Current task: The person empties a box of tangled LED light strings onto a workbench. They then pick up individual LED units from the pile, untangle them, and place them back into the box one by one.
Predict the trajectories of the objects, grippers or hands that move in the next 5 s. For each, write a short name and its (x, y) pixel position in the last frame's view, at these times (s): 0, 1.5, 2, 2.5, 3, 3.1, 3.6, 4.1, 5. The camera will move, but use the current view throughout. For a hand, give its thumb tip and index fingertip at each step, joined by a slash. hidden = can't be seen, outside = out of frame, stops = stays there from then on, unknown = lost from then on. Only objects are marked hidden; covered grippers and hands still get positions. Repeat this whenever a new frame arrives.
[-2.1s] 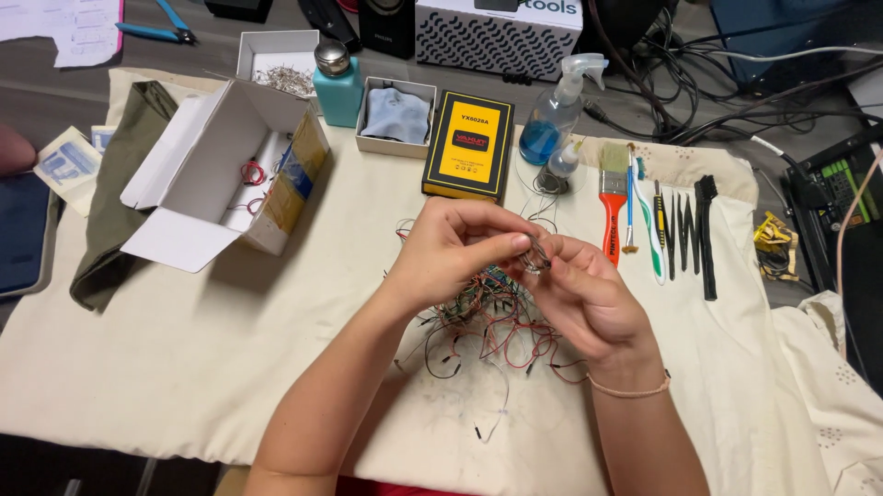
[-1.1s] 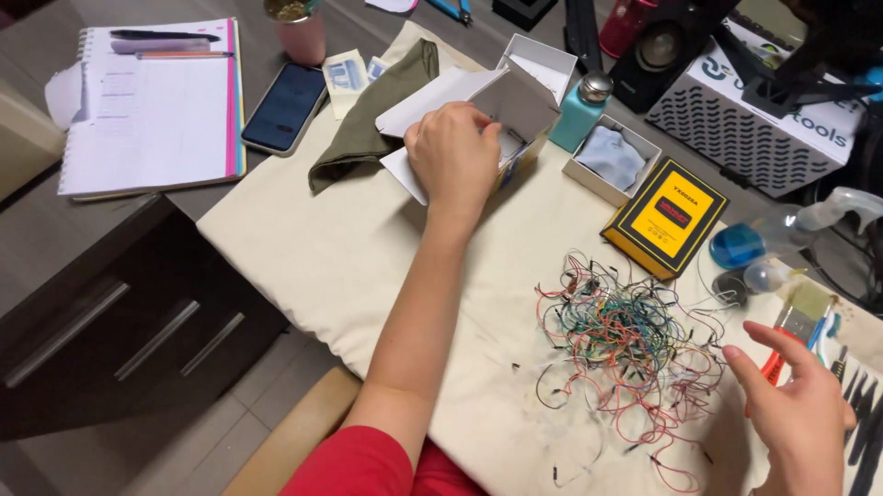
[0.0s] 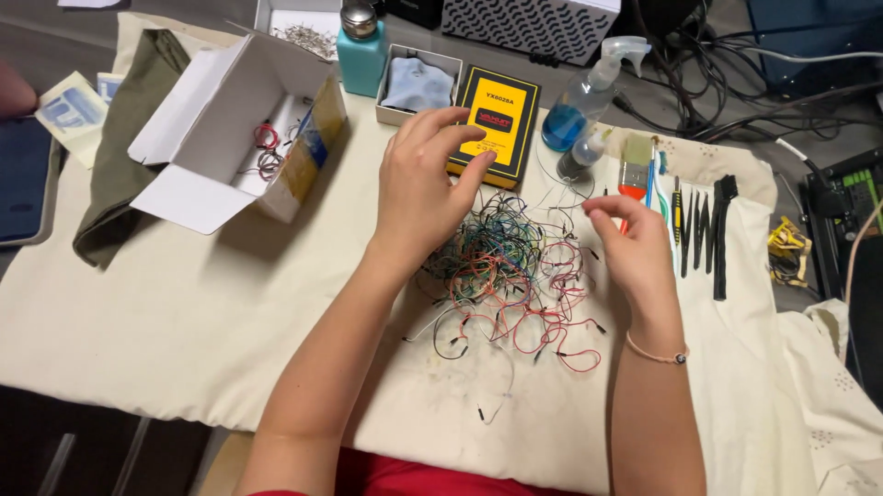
brown wire with black connectors: hidden (545, 216) (593, 250) (582, 261) (569, 260) (574, 271) (551, 214) (575, 251) (534, 297)
left hand: (490, 151)/(481, 137) (517, 173)/(527, 210) (558, 227)/(561, 230) (560, 281)/(579, 297) (544, 230)/(541, 243) (552, 268)/(553, 284) (558, 233)/(579, 223) (566, 267)/(560, 294) (535, 328)/(533, 321)
right hand: (594, 214)/(583, 201) (568, 238)/(549, 225) (619, 249)/(590, 252) (566, 233)/(550, 223) (583, 268)/(569, 260) (592, 273)/(580, 271) (539, 246)/(535, 247) (604, 254)/(595, 255) (538, 298)/(543, 289)

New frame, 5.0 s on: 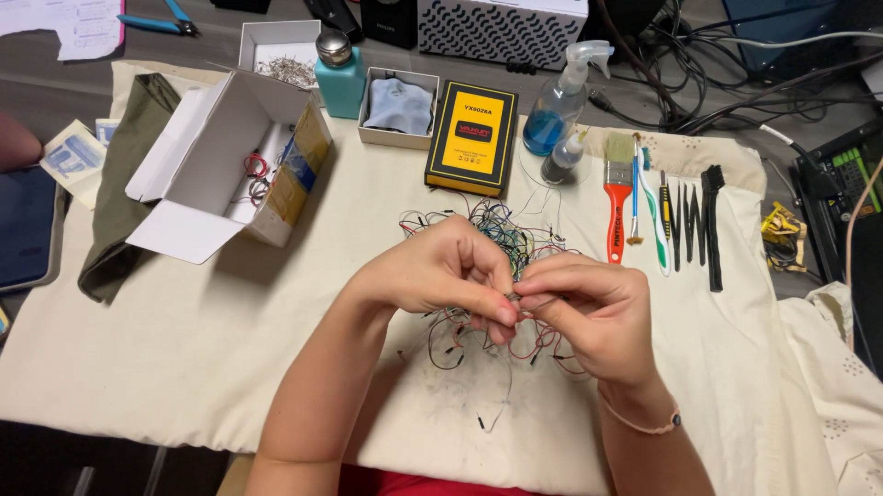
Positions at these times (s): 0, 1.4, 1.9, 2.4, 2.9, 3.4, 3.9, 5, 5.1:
brown wire with black connectors: (513, 299) (534, 250) (524, 234) (532, 235) (544, 235) (545, 221) (554, 228) stops
left hand: (515, 329)/(513, 322) (532, 243)/(540, 238) (512, 234)/(524, 220) (520, 236)/(529, 223) (530, 236)/(535, 226) (527, 228)/(531, 219) (534, 223)/(543, 214) stops
right hand: (519, 300)/(522, 291) (545, 247)/(547, 239) (549, 236)/(544, 223) (550, 238)/(548, 226) (515, 276)/(558, 212) (537, 235)/(543, 231) (600, 223)/(620, 214) (567, 239)/(588, 214) (546, 247)/(578, 215)

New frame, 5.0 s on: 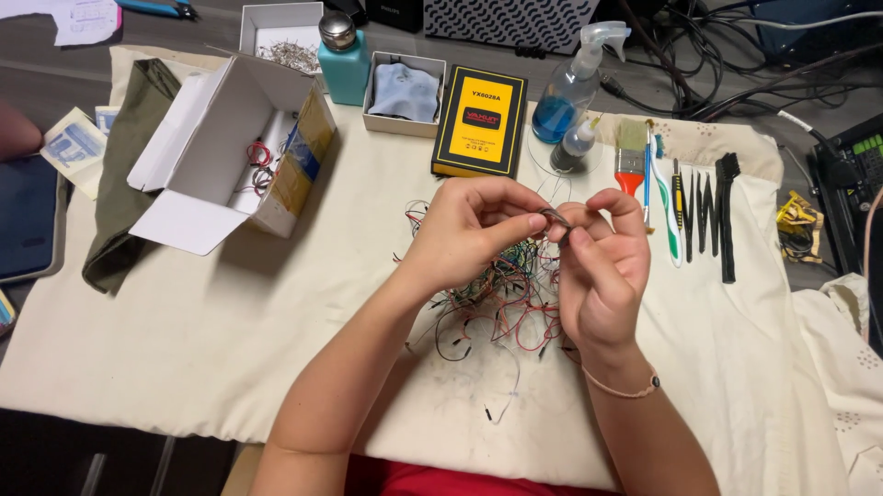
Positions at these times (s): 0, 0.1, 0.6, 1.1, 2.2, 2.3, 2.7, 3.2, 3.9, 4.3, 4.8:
brown wire with black connectors: (555, 219) (557, 220) (547, 216) (522, 189) hidden hidden (253, 171) stops
thin white wire: hidden hidden hidden hidden hidden hidden (540, 197) (540, 197) (626, 163) (483, 166) (274, 171)
left hand: (542, 222)/(548, 205) (543, 216)/(550, 204) (533, 217)/(540, 202) (506, 193)/(505, 178) (268, 111)/(238, 107) (318, 113)/(291, 99) (481, 170)/(473, 146) (524, 210)/(518, 152) (497, 165)/(501, 168) (351, 121)/(361, 135) (52, 150)/(65, 154)
right hand: (574, 229)/(596, 204) (552, 238)/(586, 204) (565, 218)/(549, 220) (598, 196)/(550, 182) (519, 246)/(521, 238) (528, 240)/(528, 223) (545, 233)/(544, 228) (552, 218)/(539, 170) (724, 176)/(754, 149) (582, 215)/(594, 189) (570, 233)/(562, 227)

